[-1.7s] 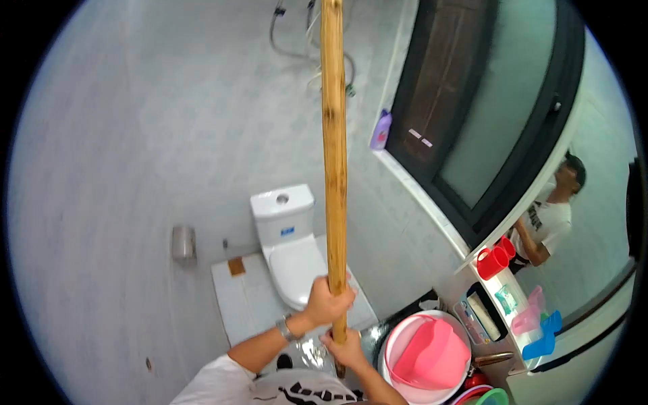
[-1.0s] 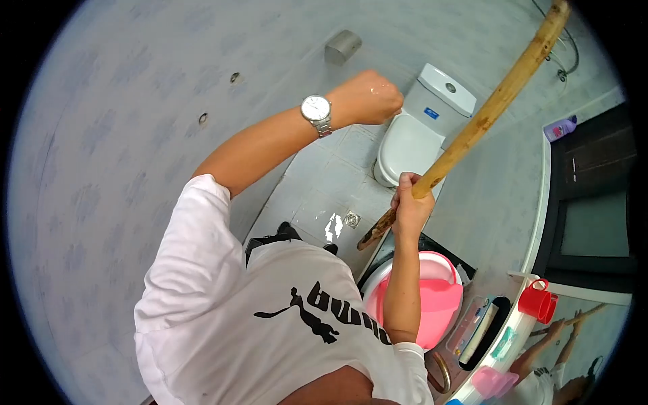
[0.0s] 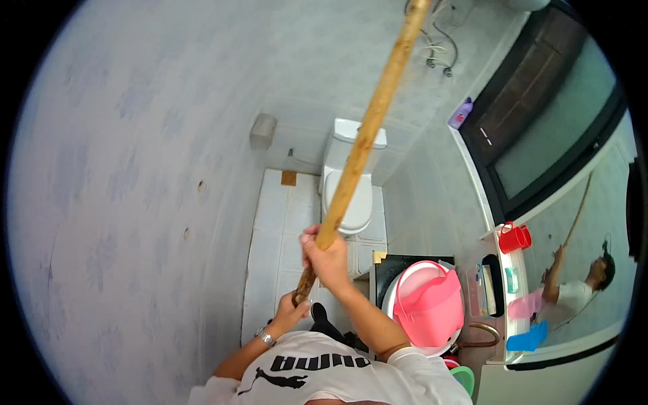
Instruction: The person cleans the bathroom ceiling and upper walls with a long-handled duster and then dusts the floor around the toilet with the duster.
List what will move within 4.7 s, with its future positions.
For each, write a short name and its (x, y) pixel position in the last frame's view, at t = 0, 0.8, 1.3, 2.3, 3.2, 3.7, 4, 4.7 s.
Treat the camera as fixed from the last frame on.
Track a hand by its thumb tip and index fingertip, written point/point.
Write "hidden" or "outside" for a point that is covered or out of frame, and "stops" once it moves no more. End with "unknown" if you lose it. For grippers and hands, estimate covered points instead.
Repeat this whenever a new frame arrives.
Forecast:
wooden-handled mop with a brown head: (369, 132) (426, 74) (465, 89) (344, 49) (452, 90) (341, 79) (290, 83) (405, 113)
left hand: (308, 301)/(307, 304) (327, 285)/(324, 287) (326, 271)/(315, 287) (296, 297)/(299, 301) (309, 280)/(300, 288) unknown
right hand: (305, 237)/(307, 234) (391, 150)/(392, 142) (420, 134)/(421, 129) (311, 159)/(314, 152) (381, 160)/(384, 157) unknown

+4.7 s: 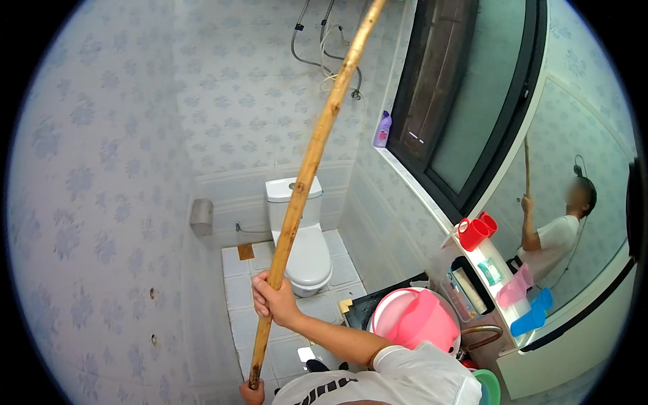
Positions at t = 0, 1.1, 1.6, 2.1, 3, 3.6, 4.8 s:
wooden-handled mop with a brown head: (310, 164) hidden hidden (278, 172) (220, 138) (174, 168) (175, 209)

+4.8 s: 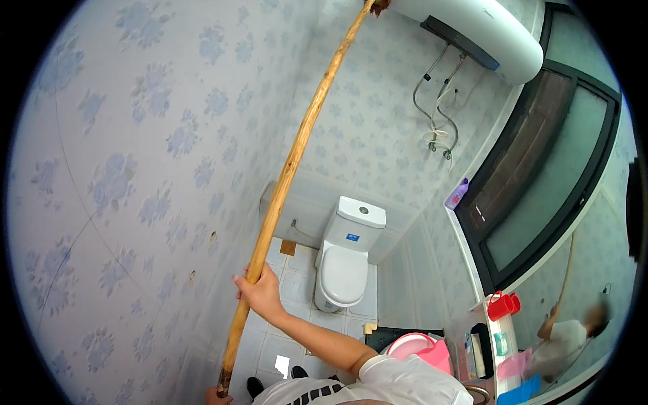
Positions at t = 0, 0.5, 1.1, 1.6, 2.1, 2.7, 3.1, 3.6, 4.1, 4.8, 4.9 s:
wooden-handled mop with a brown head: (287, 177) (285, 186) (260, 154) (233, 140) (248, 124) (281, 128) (313, 150) (387, 154) (404, 161) (414, 170) (417, 171)
left hand: (229, 397)/(225, 398) (235, 401)/(231, 400) (232, 400)/(229, 398) (217, 390)/(213, 390) (235, 372)/(233, 384) (247, 373)/(243, 380) (243, 368)/(235, 372) (267, 360)/(264, 358) (273, 362)/(269, 362) (274, 354)/(267, 356) (271, 355)/(264, 355)
right hand: (236, 277)/(245, 272) (252, 281)/(261, 278) (248, 290)/(254, 283) (247, 274)/(251, 267) (256, 236)/(260, 240) (292, 229)/(291, 238) (322, 233)/(320, 240) (374, 212)/(364, 211) (371, 226)/(367, 219) (379, 228)/(374, 225) (380, 229)/(374, 226)

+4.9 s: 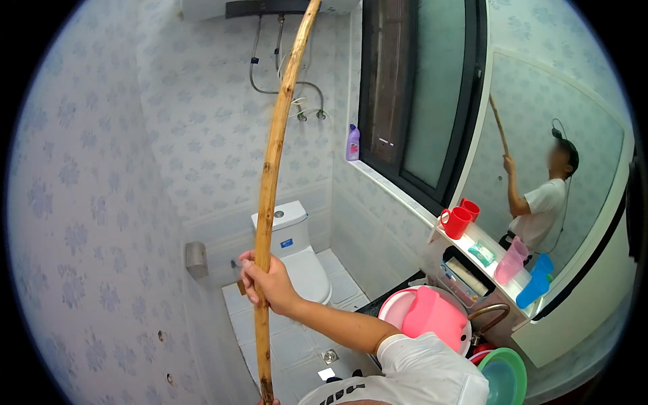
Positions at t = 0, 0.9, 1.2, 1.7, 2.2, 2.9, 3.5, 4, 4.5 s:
wooden-handled mop with a brown head: (271, 164) (272, 165) (247, 163) (193, 184) (235, 167) (275, 154) (264, 122) (200, 162) (234, 185)
left hand: (277, 400)/(274, 403) (270, 389)/(257, 391) (270, 389)/(260, 392) (288, 401)/outside (280, 392)/(280, 396) (287, 386)/(284, 389) (285, 375)/(282, 381) (292, 390)/(293, 397) outside
right hand: (245, 262)/(243, 260) (248, 239)/(249, 243) (233, 240)/(236, 242) (198, 279)/(203, 279) (224, 254)/(229, 254) (251, 239)/(254, 241) (237, 202)/(241, 204) (200, 286)/(206, 284) (221, 320)/(225, 319)

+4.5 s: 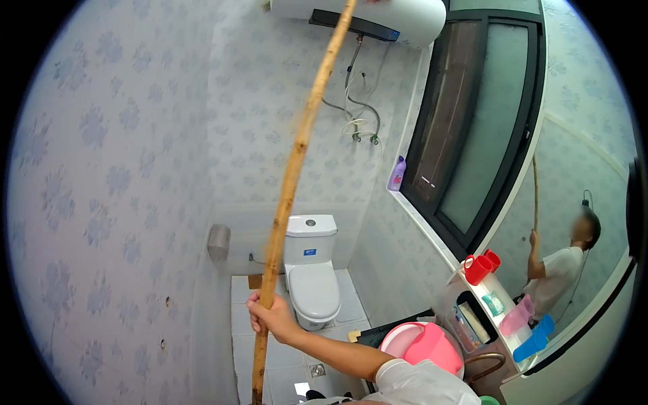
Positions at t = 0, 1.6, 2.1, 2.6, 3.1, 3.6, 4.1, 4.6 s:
wooden-handled mop with a brown head: (290, 182) hidden hidden (343, 213) (298, 252) (275, 262) (336, 233) (328, 227)

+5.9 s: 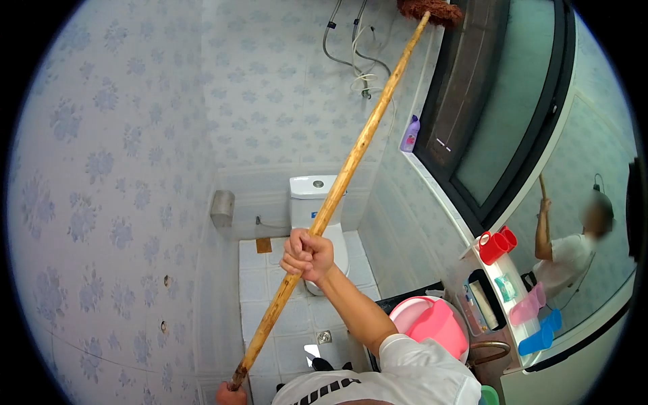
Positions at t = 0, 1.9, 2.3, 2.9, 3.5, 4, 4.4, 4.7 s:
wooden-handled mop with a brown head: (350, 164) hidden (213, 183) (240, 155) (234, 197) (235, 206) (235, 195) (242, 218)

